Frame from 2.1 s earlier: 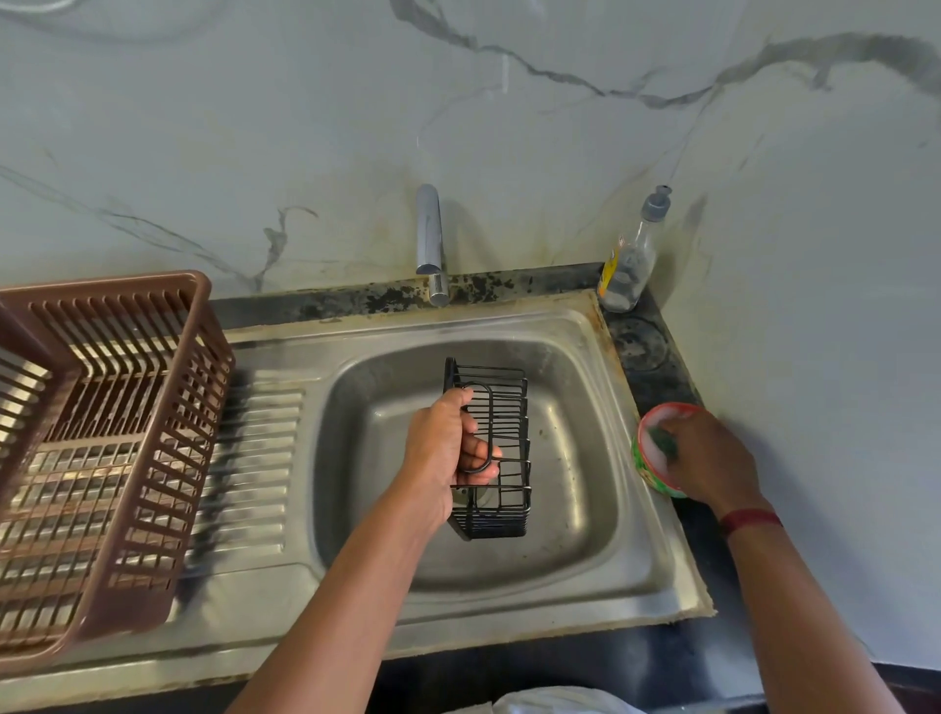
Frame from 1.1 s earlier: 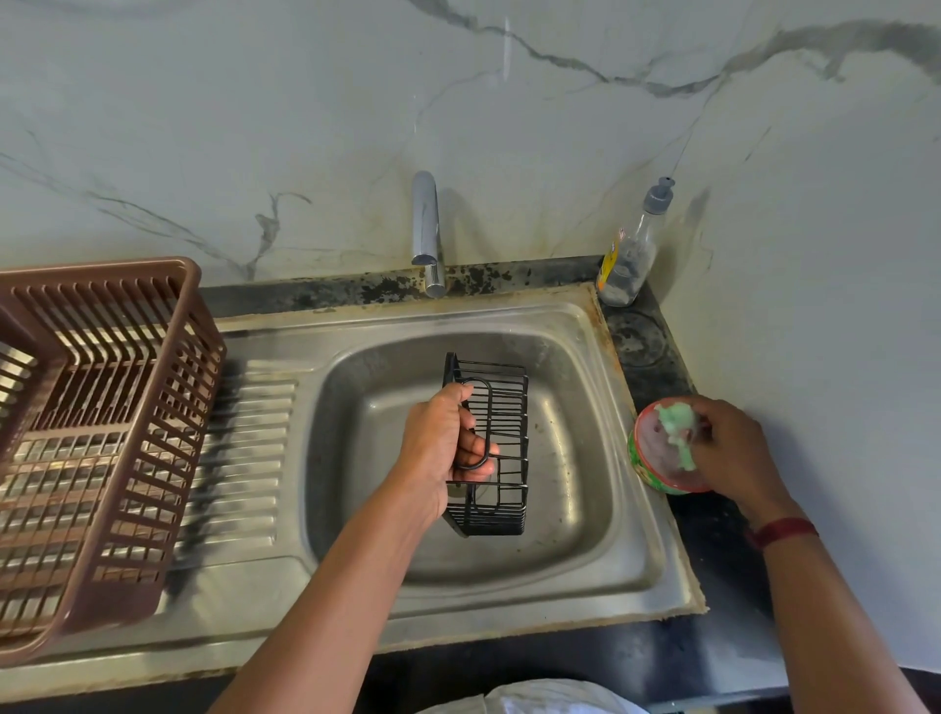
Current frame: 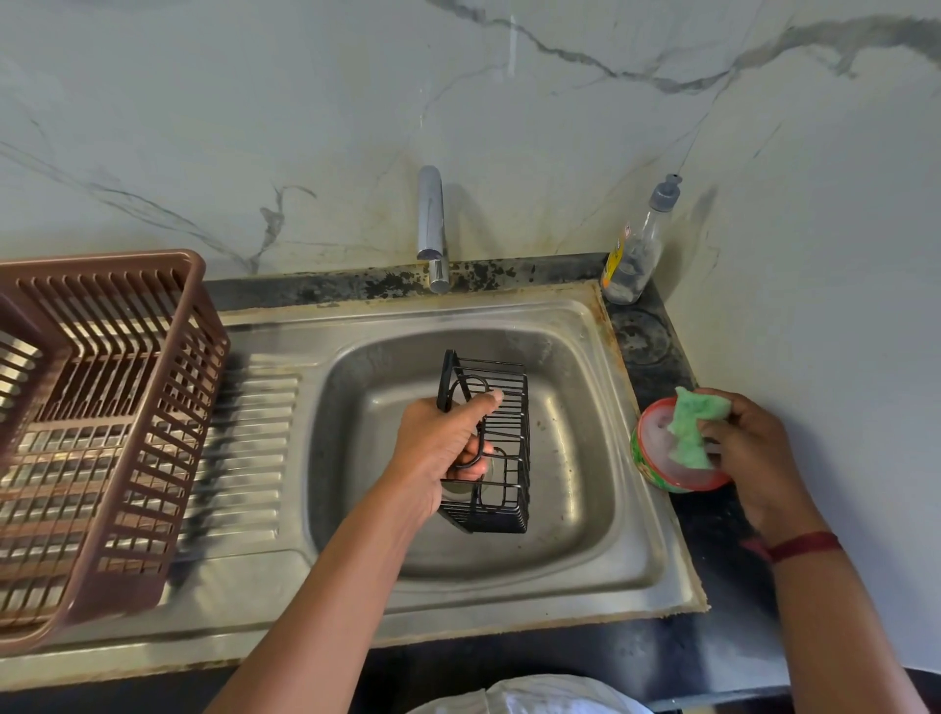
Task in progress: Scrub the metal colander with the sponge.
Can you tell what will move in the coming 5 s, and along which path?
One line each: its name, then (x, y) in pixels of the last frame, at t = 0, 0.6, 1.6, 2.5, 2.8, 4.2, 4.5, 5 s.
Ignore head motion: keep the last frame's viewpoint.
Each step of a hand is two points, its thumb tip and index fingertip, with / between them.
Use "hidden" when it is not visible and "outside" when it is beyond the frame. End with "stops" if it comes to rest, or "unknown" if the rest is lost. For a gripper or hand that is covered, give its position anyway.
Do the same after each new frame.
black wire metal colander: (490, 443) (488, 441) (475, 451) (461, 433) (461, 435) (442, 421) (445, 420) (425, 424)
green sponge: (695, 425) (681, 415) (532, 378) (516, 384) (516, 384) (568, 390) (546, 381) (436, 368)
left hand: (503, 397)/(478, 418) (507, 422)/(472, 429) (487, 457)/(448, 442) (426, 415)/(389, 401) (435, 440)/(394, 413) (388, 432)/(359, 395) stops
right hand: (703, 428)/(687, 396) (693, 399)/(677, 388) (534, 345)/(513, 369) (522, 356)/(501, 370) (524, 356)/(507, 367) (575, 380)/(575, 393) (548, 392)/(545, 398) (452, 399)/(438, 374)

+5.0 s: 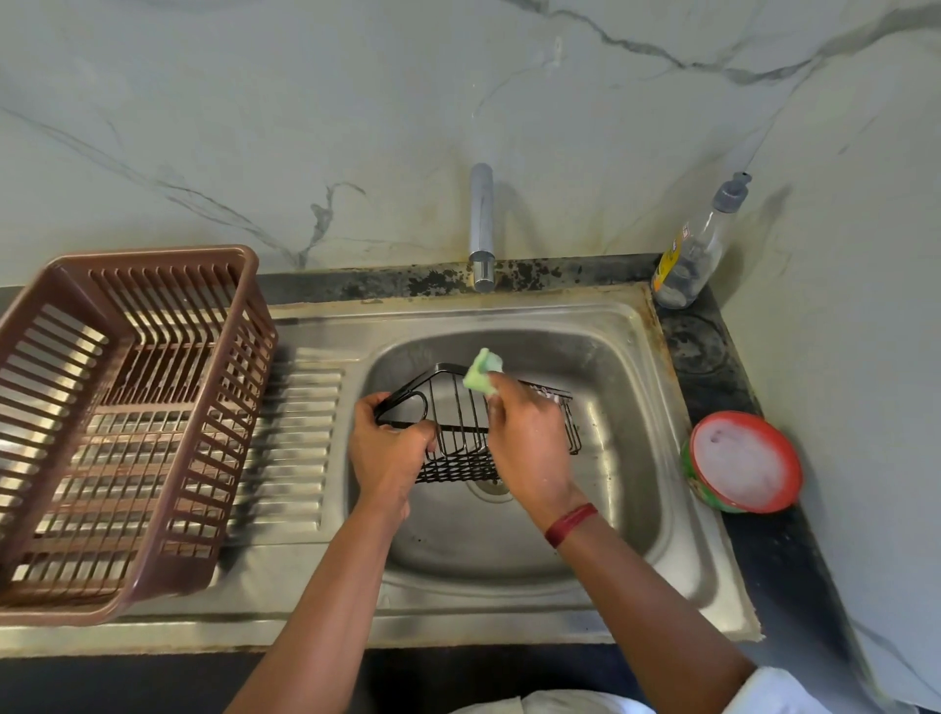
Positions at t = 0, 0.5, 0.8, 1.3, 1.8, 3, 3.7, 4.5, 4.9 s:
black wire metal colander: (468, 427) (458, 429) (463, 423) (489, 423) (491, 421) (498, 444) (493, 447) (502, 450) (487, 458)
green sponge: (482, 371) (484, 423) (544, 417) (605, 413) (620, 382) (549, 399) (542, 409) (586, 377) (502, 385)
left hand: (432, 439)/(400, 399) (431, 442)/(398, 400) (412, 436)/(384, 398) (406, 439)/(394, 403) (405, 439)/(405, 433) (416, 434)/(392, 424) (488, 454)/(446, 432) (466, 464)/(435, 428) (476, 457)/(441, 427)
right hand: (497, 403)/(484, 378) (522, 453)/(491, 428) (590, 450)/(554, 420) (615, 395)/(589, 391) (611, 366)/(596, 358) (527, 397)/(532, 379) (523, 398)/(524, 386) (587, 384)/(583, 372) (521, 404)/(502, 372)

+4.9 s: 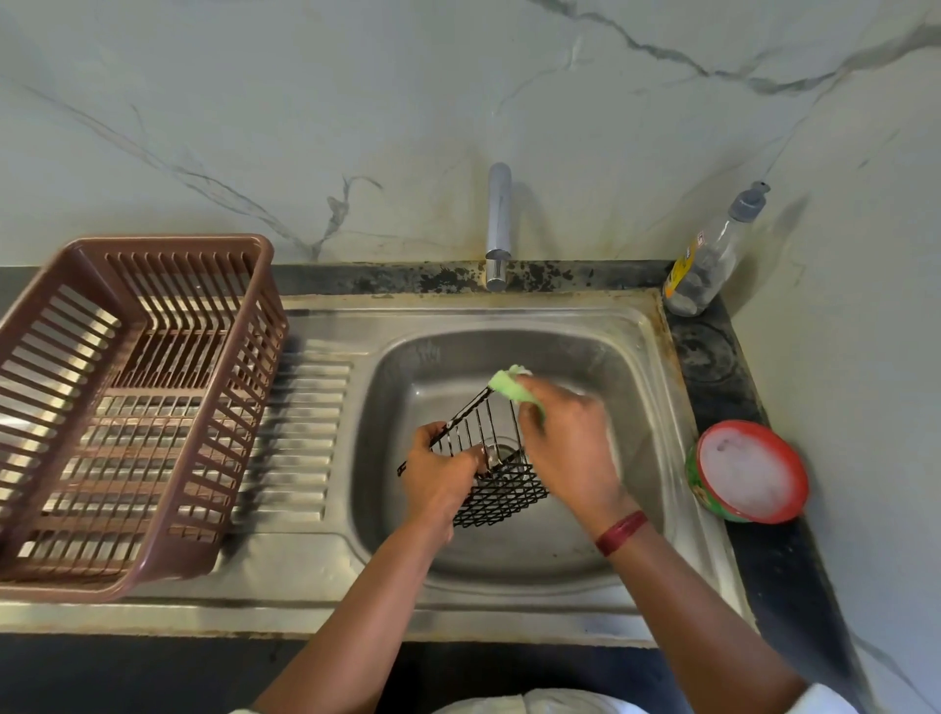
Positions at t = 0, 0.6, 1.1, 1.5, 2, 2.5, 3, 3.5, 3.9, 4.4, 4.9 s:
black wire metal colander: (493, 456) (498, 446) (501, 439) (494, 428) (519, 447) (516, 461) (486, 446) (492, 436) (473, 447) (477, 433) (490, 424)
green sponge: (512, 384) (570, 413) (600, 420) (595, 409) (572, 418) (560, 428) (598, 453) (577, 411) (478, 392) (548, 433) (622, 442)
left hand: (482, 455)/(448, 424) (459, 447)/(441, 422) (452, 447)/(441, 424) (440, 453)/(434, 422) (471, 413)/(425, 404) (480, 426)/(428, 385) (440, 433)/(400, 394) (451, 426)/(408, 385) (455, 428)/(409, 388) (432, 430)/(398, 398) (410, 430)/(397, 397)
right hand: (530, 404)/(512, 371) (614, 444)/(575, 418) (604, 405)/(577, 401) (602, 397)/(572, 389) (577, 407)/(555, 392) (565, 417)/(546, 408) (600, 452)/(598, 452) (569, 422)/(574, 420) (499, 426)/(489, 399) (576, 460)/(550, 439) (629, 427)/(604, 415)

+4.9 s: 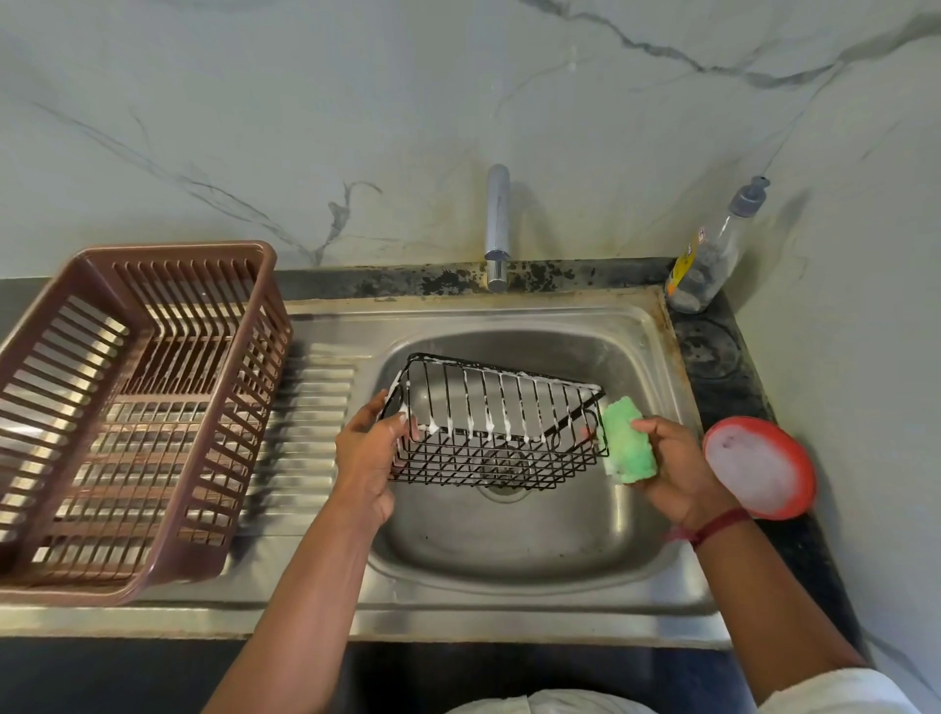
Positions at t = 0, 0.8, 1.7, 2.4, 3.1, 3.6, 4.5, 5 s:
black wire metal colander: (494, 424) (513, 413) (520, 450) (515, 437) (499, 469) (497, 441) (463, 405) (459, 394)
green sponge: (626, 440) (653, 396) (572, 420) (639, 417) (499, 416) (590, 419) (585, 392) (583, 370)
left hand: (414, 431)/(401, 399) (405, 457)/(397, 424) (502, 445)/(456, 433) (468, 430)/(426, 423) (474, 437)/(437, 435) (443, 426)/(441, 435) (457, 459)/(456, 460) (461, 459)/(459, 456)
right hand: (633, 425)/(608, 414) (657, 375)/(616, 357) (573, 402)/(553, 394) (645, 400)/(646, 399) (528, 436)/(509, 421) (616, 433)/(601, 420) (584, 406)/(600, 376) (575, 389)/(586, 366)

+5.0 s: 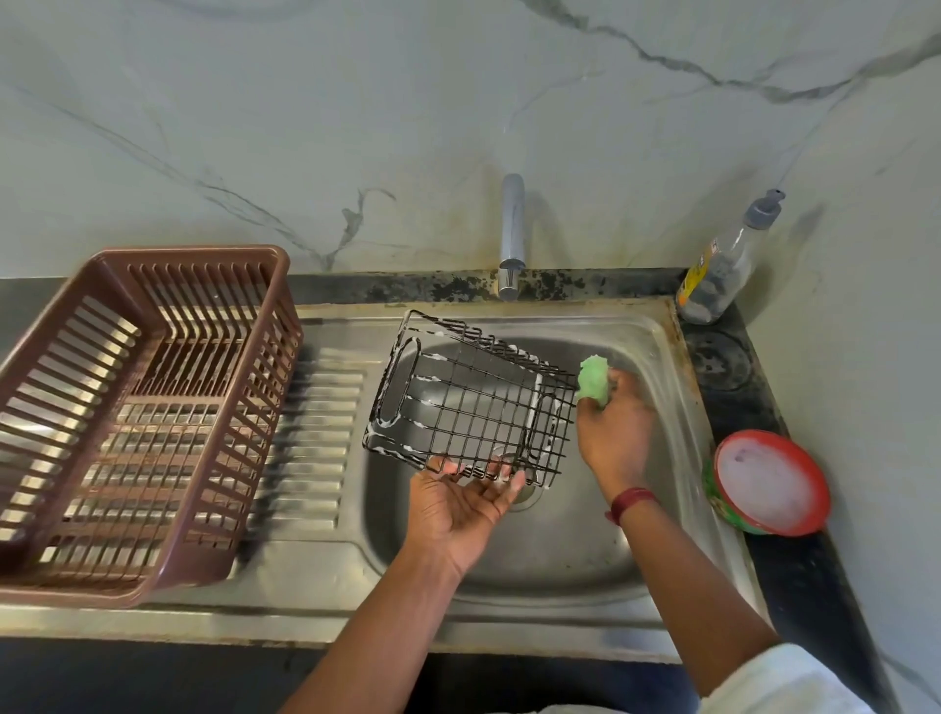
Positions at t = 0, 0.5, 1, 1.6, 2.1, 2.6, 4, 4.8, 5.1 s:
black wire metal colander: (470, 402) (466, 405) (467, 403) (464, 394) (458, 394) (453, 394) (590, 424) (579, 416) (537, 407)
green sponge: (594, 380) (504, 352) (492, 395) (548, 420) (431, 419) (531, 456) (813, 452) (781, 473) (770, 481)
left hand: (471, 468)/(469, 464) (486, 475)/(480, 476) (477, 468)/(474, 465) (467, 449)/(467, 456) unknown
right hand: (586, 399)/(598, 376) (512, 384)/(511, 345) (517, 445)/(497, 401) (551, 458)/(539, 418) (452, 460)/(425, 425) (565, 498)/(533, 466) (819, 497)/(828, 465) (711, 440)/(710, 426) (623, 403)/(628, 386)

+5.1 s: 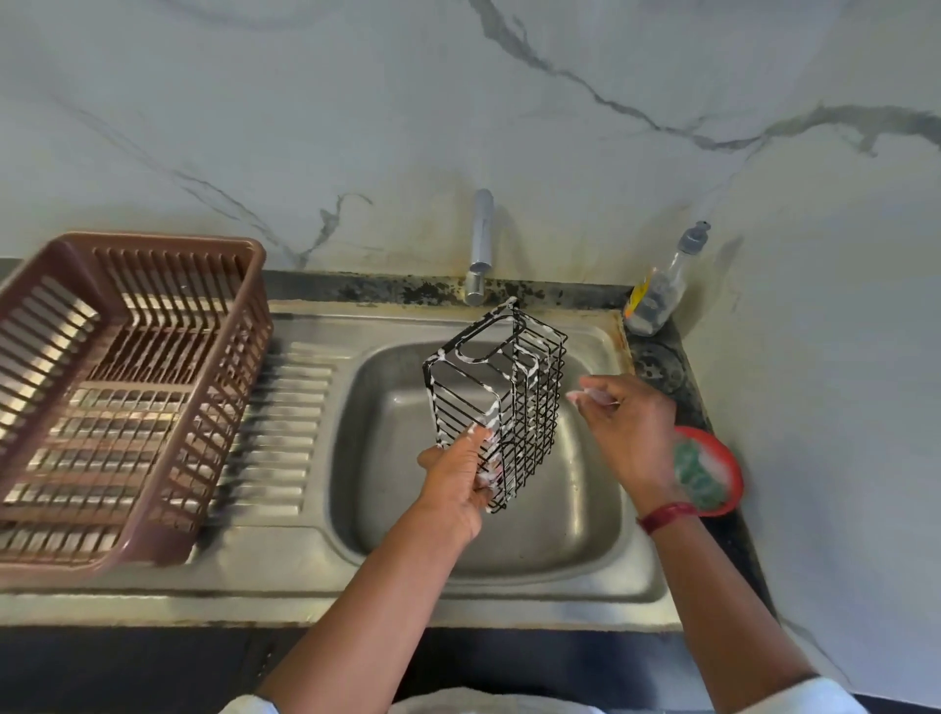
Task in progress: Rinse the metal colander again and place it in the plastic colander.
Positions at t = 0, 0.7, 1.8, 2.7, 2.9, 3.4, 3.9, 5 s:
black wire metal colander: (500, 400) (439, 400) (429, 411) (419, 410) (417, 409) (424, 411) (445, 408) (458, 399)
left hand: (491, 431)/(463, 447) (443, 417)/(428, 437) (431, 414)/(425, 445) (423, 409)/(404, 453) (422, 411)/(406, 450) (431, 420)/(406, 454) (450, 420)/(401, 448) (463, 398)/(419, 417)
right hand: (575, 396)/(580, 381) (513, 348)/(508, 325) (472, 336)/(443, 309) (465, 342)/(459, 337) (459, 345)/(455, 337) (458, 314)/(452, 326) (444, 332)/(442, 319) (452, 329)/(446, 312)

